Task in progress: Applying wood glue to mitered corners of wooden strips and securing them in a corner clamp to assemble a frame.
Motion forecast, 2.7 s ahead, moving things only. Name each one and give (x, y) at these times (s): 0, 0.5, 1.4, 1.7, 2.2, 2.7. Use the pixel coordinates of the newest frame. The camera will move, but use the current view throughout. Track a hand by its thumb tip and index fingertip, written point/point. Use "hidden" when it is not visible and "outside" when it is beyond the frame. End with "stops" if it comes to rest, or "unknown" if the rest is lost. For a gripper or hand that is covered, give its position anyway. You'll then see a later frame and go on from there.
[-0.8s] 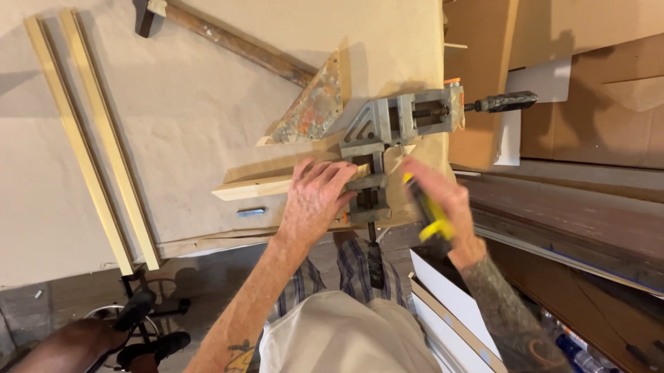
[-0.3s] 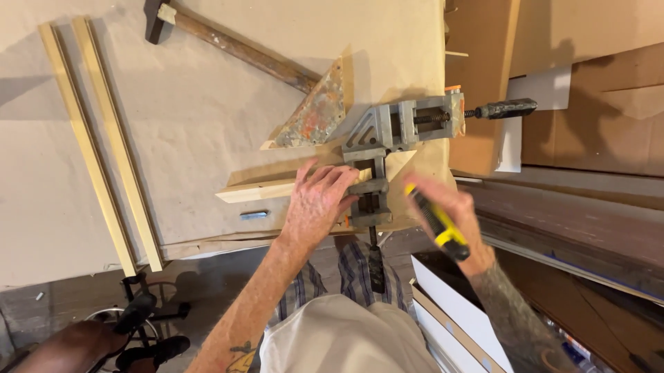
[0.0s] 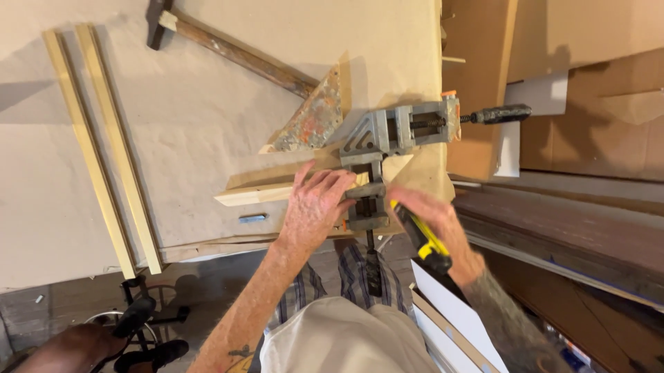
black and yellow hand saw: (417, 232) (435, 214) (424, 227) (425, 223) (486, 221) (357, 292)
left hand: (350, 203)/(353, 179) (350, 204)/(353, 180) (348, 204)/(351, 182) (349, 204)/(351, 180) (377, 236)/(367, 200) (190, 325)/(189, 324)
right hand: (395, 218)/(390, 193) (402, 215)/(394, 196) (403, 206)/(399, 192) (399, 215)/(391, 197) (444, 218)/(441, 207) (322, 297)/(312, 287)

